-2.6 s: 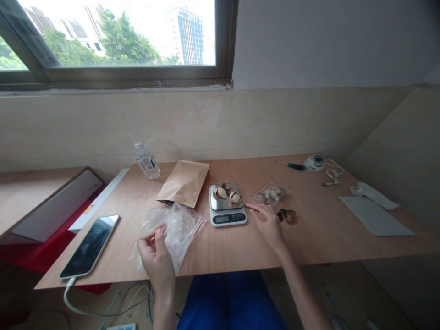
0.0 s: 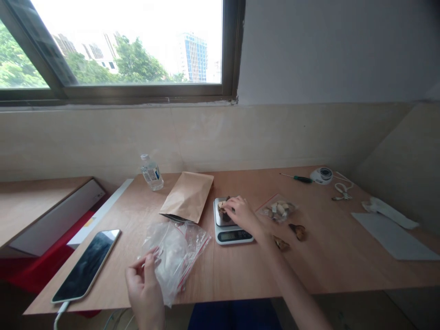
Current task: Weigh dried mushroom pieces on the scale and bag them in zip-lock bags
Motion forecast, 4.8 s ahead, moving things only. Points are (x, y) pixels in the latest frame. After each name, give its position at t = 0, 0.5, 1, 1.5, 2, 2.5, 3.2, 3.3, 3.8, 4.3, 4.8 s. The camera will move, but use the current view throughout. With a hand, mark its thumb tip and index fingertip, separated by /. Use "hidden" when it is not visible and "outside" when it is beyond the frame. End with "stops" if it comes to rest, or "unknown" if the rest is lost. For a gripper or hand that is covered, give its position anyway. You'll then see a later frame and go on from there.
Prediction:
clear zip-lock bag: (176, 258) (177, 254) (178, 255) (179, 253) (179, 253) (178, 254) (180, 253) (178, 253) (182, 254) (204, 251) (193, 250)
curled brown mushroom piece: (230, 200) (231, 200) (273, 218) (274, 225) stops
small brown mushroom piece: (282, 244) (282, 244) (282, 244) (282, 245) (262, 208) (236, 201) stops
left hand: (151, 252)/(150, 256) (149, 252)/(149, 255) (154, 250)/(152, 253) (156, 250)/(155, 253) (156, 250)/(156, 253) (153, 251)/(152, 254) (158, 252)/(158, 254) (158, 251)/(157, 254) (161, 251)/(160, 253) (188, 245)/(190, 246) (180, 243)/(177, 247)
right hand: (227, 207)/(221, 208) (230, 196)/(228, 197) (275, 210)/(271, 213) (281, 246)/(277, 237) (261, 211)/(260, 207) (238, 194)/(235, 195) (270, 235)/(264, 231) (270, 234)/(264, 231) (269, 234)/(264, 232) (231, 251)/(227, 242) (234, 255)/(228, 253)

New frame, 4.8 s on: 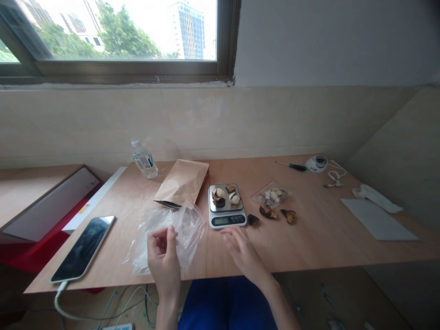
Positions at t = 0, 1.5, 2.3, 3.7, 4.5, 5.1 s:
clear zip-lock bag: (186, 234) (209, 221) (201, 222) (204, 224) (209, 228) (210, 231)
pale mushroom piece with brown edge: (219, 192) hidden (217, 191) (211, 214) (214, 226) (221, 217)
pale mushroom piece: (234, 198) (213, 195) (203, 216) (202, 222) (208, 229) (213, 234)
small dark mushroom piece: (219, 203) hidden hidden (210, 227) (207, 234) hidden
left hand: (172, 228)/(170, 232) (192, 211)/(195, 215) (178, 216)/(180, 219) (186, 211)/(189, 215) (192, 213)/(193, 213) (185, 218)/(185, 221)
right hand: (226, 238)/(221, 236) (214, 197)/(216, 190) (217, 196)/(213, 190) (210, 218)/(207, 208) (209, 221)/(210, 223) (232, 191)/(228, 183)

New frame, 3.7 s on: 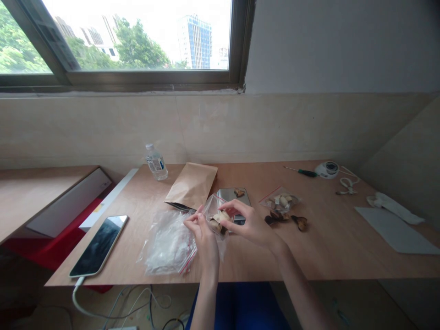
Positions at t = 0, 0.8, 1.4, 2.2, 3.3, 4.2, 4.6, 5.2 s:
clear zip-lock bag: (215, 226) (220, 231) (221, 234) (227, 232) (226, 234) (236, 240) stops
pale mushroom piece with brown edge: (222, 217) (224, 229) (231, 221) (229, 221) (228, 222) (223, 226) (222, 232) (223, 235)
pale mushroom piece: (214, 225) (220, 232) (224, 238) (230, 239) (227, 237) (234, 239) stops
small brown mushroom piece: (239, 193) (239, 193) (240, 193) (241, 185) (237, 215) hidden hidden hidden
left hand: (198, 214)/(200, 217) (204, 215)/(204, 215) (196, 220)/(197, 224) (202, 218)/(202, 223) (203, 221)/(204, 227) (216, 230)/(215, 222) (229, 232)/(228, 229) (219, 228)/(222, 228)
right hand: (223, 221)/(219, 211) (220, 224)/(221, 226) (241, 195)/(238, 187) (240, 188)/(237, 187) (245, 214)/(244, 205) (256, 238)/(257, 244) (264, 229)/(264, 229) (256, 226)/(252, 225)

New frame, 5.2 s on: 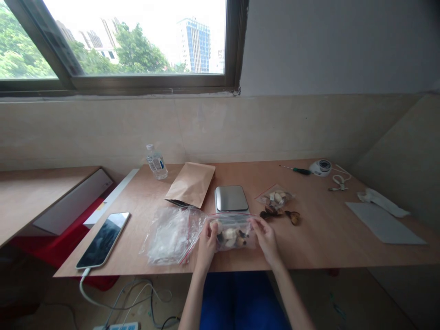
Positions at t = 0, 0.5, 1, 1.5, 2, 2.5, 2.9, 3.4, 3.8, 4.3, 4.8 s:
pale mushroom piece with brown edge: (220, 229) (221, 232) (223, 236) (222, 238) (221, 238) (222, 238) (221, 239) (223, 236) (223, 237) hidden hidden
left hand: (217, 223)/(220, 223) (214, 222)/(219, 226) (215, 221)/(217, 221) (214, 221)/(215, 223) (213, 222)/(214, 222) (219, 224)/(220, 225) (217, 224)/(219, 223) (221, 223)/(223, 222) (225, 222)/(225, 221) (225, 223)/(225, 222) (228, 223)/(231, 223)
right hand: (252, 220)/(248, 220) (255, 219)/(249, 218) (258, 216)/(255, 220) (256, 218)/(255, 218) (257, 219)/(255, 218) (252, 219)/(251, 218) (252, 221)/(251, 220) (253, 219)/(252, 219) (250, 221)/(249, 220) (245, 223)/(242, 214) (237, 218)/(235, 228)

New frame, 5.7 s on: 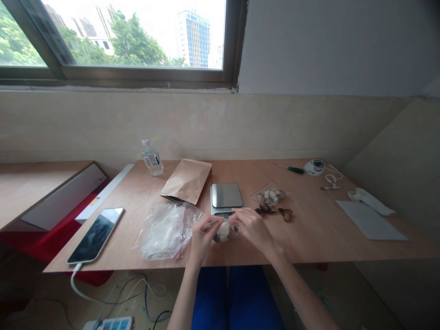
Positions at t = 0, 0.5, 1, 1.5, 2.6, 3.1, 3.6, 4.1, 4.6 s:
clear zip-lock bag: (226, 229) (227, 233) (229, 233) (231, 231) (260, 189) (260, 191) (266, 188) (261, 184) (263, 185)
right hand: (234, 219)/(230, 224) (236, 222)/(232, 223) (239, 223)/(234, 230) (249, 215)/(242, 220) (267, 180)/(268, 181) (266, 195)/(267, 184) (269, 186)/(269, 179) (264, 188)/(265, 180) (275, 193)/(272, 186)

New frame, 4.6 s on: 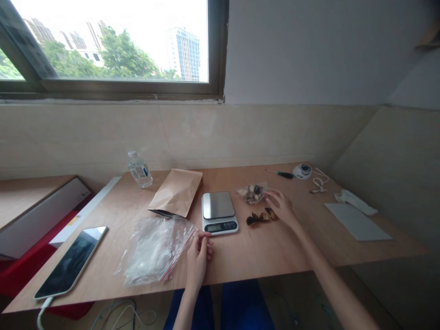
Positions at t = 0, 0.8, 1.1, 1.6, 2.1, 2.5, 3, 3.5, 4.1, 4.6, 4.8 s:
curled brown mushroom piece: (260, 217) (242, 201) (217, 201) (220, 206) stops
dark mushroom cap: (250, 220) (250, 220) (251, 221) (253, 222) (212, 208) stops
golden-brown mushroom piece: (272, 214) (232, 202) (224, 199) (226, 202) stops
stack of empty zip-lock bags: (155, 251) (155, 251) (155, 251) (155, 251) (155, 251) (155, 251) (155, 251) (155, 251) (157, 247) (156, 241) (153, 241)
left hand: (206, 236)/(209, 236) (208, 237)/(210, 237) (208, 237)/(211, 237) (207, 238)/(210, 237) (198, 239)/(202, 236) (169, 218)/(172, 210) (168, 215)/(176, 205) unknown
right hand: (267, 199)/(263, 192) (244, 205)/(241, 200) (220, 202)/(216, 200) (253, 223)/(248, 218) (214, 203)/(208, 204) (238, 210)/(231, 208) (261, 227)/(254, 225) (260, 227)/(252, 225) (169, 262)/(169, 243) (171, 246)/(170, 239) (191, 223)/(189, 217)

